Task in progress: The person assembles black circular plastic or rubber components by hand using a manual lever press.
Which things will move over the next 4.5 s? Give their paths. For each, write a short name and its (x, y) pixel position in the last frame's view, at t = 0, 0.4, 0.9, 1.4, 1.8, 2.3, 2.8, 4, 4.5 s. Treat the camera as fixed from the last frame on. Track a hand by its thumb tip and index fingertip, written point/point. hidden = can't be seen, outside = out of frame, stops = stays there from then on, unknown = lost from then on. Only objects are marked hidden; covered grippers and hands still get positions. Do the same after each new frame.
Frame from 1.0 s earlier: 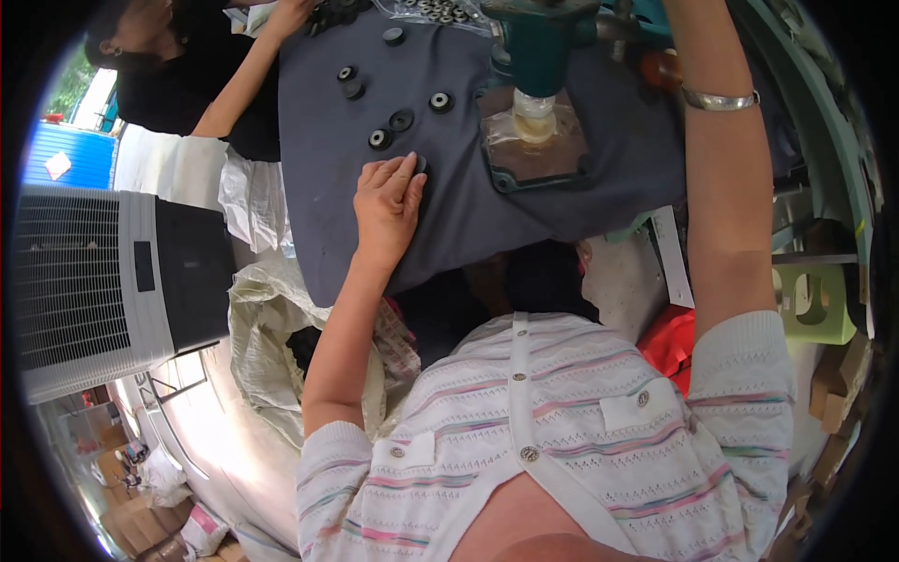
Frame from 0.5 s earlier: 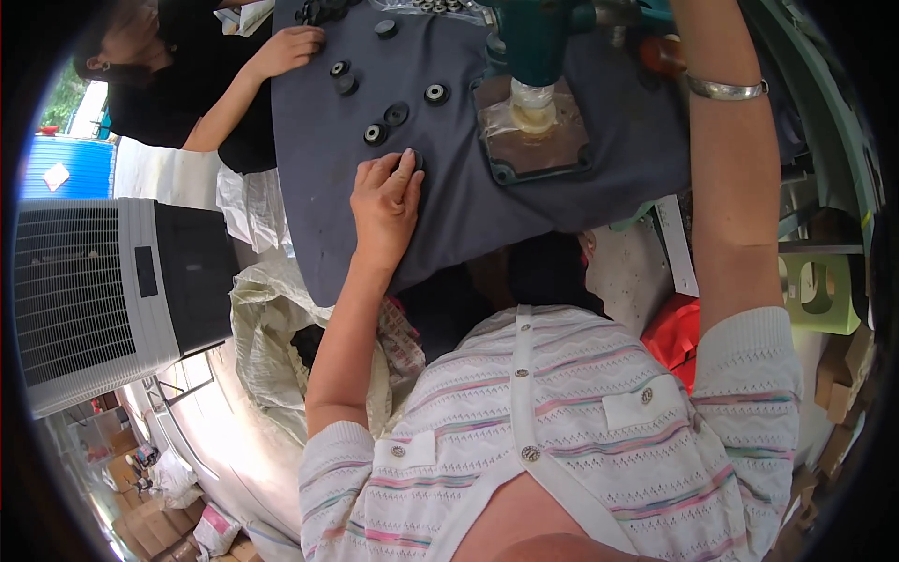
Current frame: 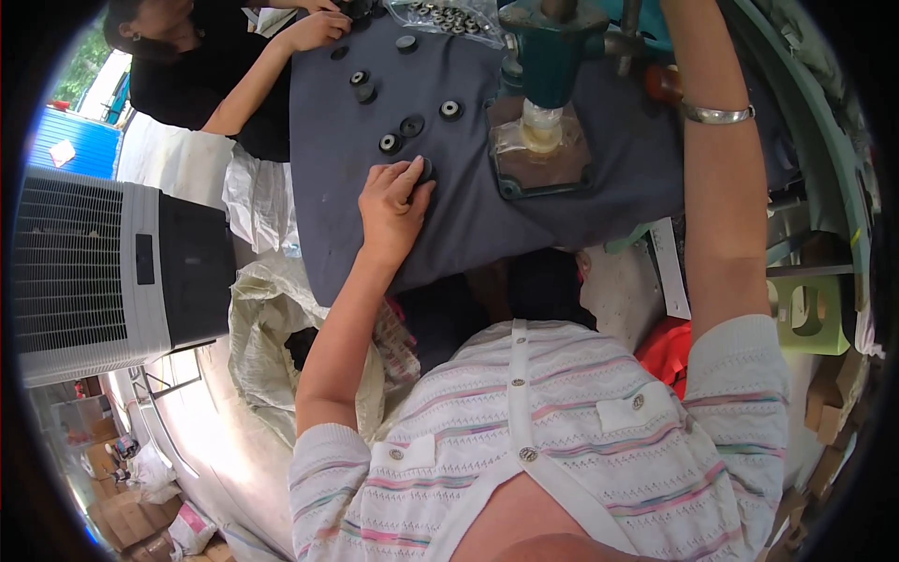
black round plastic component: (424, 169) (512, 139) (515, 137) (516, 137) (519, 136) (524, 133) (529, 133) hidden hidden
metal press lever with red grip: (631, 17) (625, 3) outside outside (692, 121) (726, 66) (713, 79) outside outside
left hand: (427, 182)/(423, 158) (517, 151)/(511, 124) (532, 140)/(511, 99) (535, 147)/(508, 85) (537, 149)/(510, 82) (539, 146)/(511, 81) (536, 146)/(508, 81) (280, 332)/(268, 324) (369, 123)/(358, 106)

